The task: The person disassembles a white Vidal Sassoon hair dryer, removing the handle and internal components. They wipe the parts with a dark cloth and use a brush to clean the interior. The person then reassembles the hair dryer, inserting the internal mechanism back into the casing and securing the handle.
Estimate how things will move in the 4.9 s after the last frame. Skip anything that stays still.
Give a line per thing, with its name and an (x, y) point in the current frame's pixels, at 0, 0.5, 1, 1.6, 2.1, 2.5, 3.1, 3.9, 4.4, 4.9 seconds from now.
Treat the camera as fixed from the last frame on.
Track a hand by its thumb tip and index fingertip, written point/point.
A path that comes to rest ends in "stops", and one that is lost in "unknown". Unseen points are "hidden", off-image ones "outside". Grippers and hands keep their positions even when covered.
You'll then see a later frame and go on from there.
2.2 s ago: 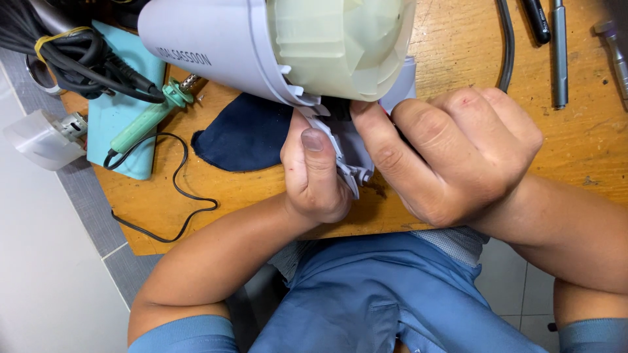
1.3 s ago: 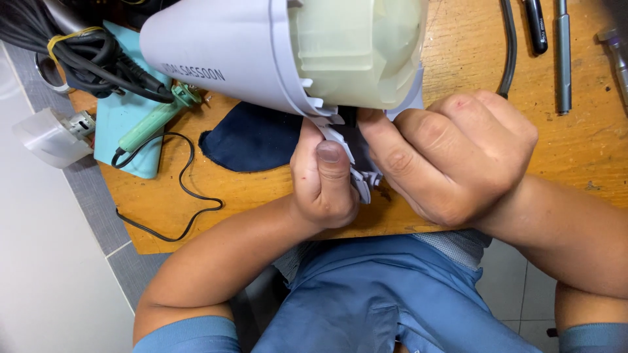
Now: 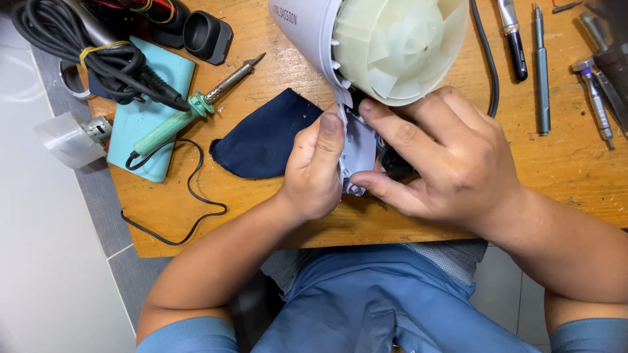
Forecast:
white Vidal Sassoon hair dryer: (353, 49) (355, 47) (372, 48) (388, 53) (359, 53) (350, 53) (343, 53) (347, 55) (351, 57) (352, 56)
small black switch button: hidden (330, 129) (344, 136) (347, 143) (460, 123) (417, 122) (401, 128) (407, 118) (409, 122) (416, 124)
left hand: (333, 119)/(365, 135) (305, 90)/(372, 94) (301, 104)/(388, 71) (322, 127)/(389, 77) (274, 111)/(358, 109) (279, 117)/(350, 107) (300, 126)/(349, 107) (315, 132)/(358, 109) (316, 129)/(359, 116) (325, 111)/(366, 129)
right hand: (352, 178)/(367, 106) (347, 161)/(370, 88) (345, 144)/(346, 120) (347, 144)/(348, 131) (454, 125)/(492, 110) (402, 142)/(419, 104) (398, 136)/(405, 107) (412, 125)/(407, 99) (409, 127)/(413, 106) (411, 123)/(413, 108)

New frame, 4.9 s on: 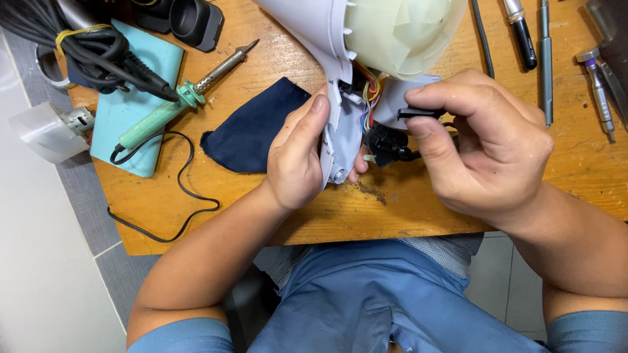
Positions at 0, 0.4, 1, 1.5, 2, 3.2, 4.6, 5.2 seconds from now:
white Vidal Sassoon hair dryer: (351, 41) (357, 44) (348, 41) (352, 44) (347, 46) (351, 47) (341, 47) (339, 51)
small black switch button: (420, 114) (434, 120) (409, 113) (384, 107) (385, 112) (379, 110) (369, 116) (370, 120)
left hand: (322, 100)/(365, 119) (321, 98)/(365, 122) (349, 119)/(369, 96) (367, 133)/(375, 96) (369, 137)/(374, 105) (368, 134)/(374, 109) (350, 129)/(372, 108) (349, 131)/(366, 97)
right hand: (414, 113)/(417, 96) (421, 124)/(423, 92) (395, 128)/(419, 110) (388, 114)/(398, 105) (389, 124)/(400, 107) (405, 106)/(389, 106) (376, 129)/(382, 108) (374, 142)/(383, 114)

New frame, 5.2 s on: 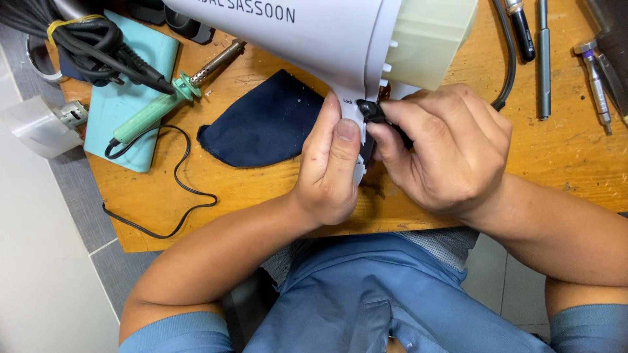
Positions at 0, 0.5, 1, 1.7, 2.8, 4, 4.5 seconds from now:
white Vidal Sassoon hair dryer: (339, 41) (341, 46) (333, 43) (340, 42) (354, 42) (340, 42) (318, 4)
small black switch button: (371, 111) (371, 118) (372, 112) (384, 107) (376, 104) (323, 82) (334, 61)
left hand: (349, 123)/(366, 89) (347, 129)/(360, 81) (346, 124)/(364, 104) (362, 130)/(366, 91) (357, 124)/(368, 82) (321, 92)/(347, 86) (305, 65)/(338, 86)
right hand: (376, 133)/(384, 105) (376, 134)/(391, 118) (387, 122)/(393, 116) (401, 107)/(399, 112) (391, 116)/(398, 100) (390, 146)/(393, 126) outside/(386, 327)

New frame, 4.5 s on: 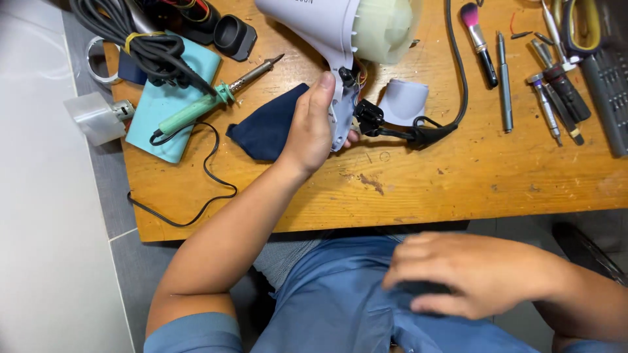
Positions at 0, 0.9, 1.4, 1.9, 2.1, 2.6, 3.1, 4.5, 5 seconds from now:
white Vidal Sassoon hair dryer: (339, 34) (352, 59) (352, 59) (352, 59) (352, 59) (348, 22) (342, 12) (346, 23) (345, 25)
small black switch button: (346, 76) (363, 64) (363, 64) (363, 64) (363, 64) (363, 64) (363, 64) (382, 84) (384, 86)
left hand: (327, 76)/(348, 98) (306, 331)/(332, 328) unknown
right hand: (407, 310)/(386, 293) (397, 257)/(383, 241) (386, 234)/(377, 219) (414, 215)/(397, 193) (424, 145)/(417, 125) (450, 49)/(446, 40) (434, 79)/(432, 68) (389, 87)/(392, 84) (394, 90)/(396, 89)

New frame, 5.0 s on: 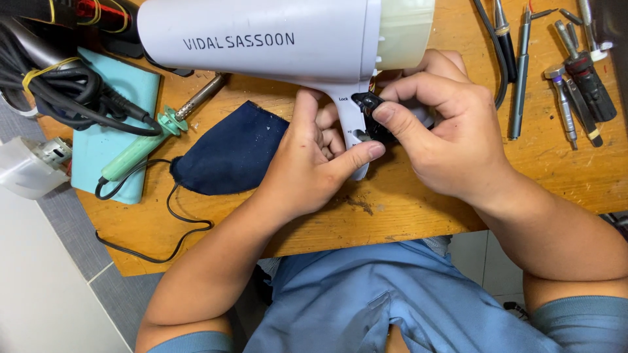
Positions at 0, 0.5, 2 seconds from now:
white Vidal Sassoon hair dryer: (304, 47) (301, 46) (351, 56)
small black switch button: (367, 102) (368, 101) (427, 115)
left hand: (379, 148)/(345, 104) (379, 148)/(346, 99) (351, 174)/(358, 124)
right hand: (380, 105)/(382, 104) (380, 105)/(383, 105) (433, 112)/(448, 116)

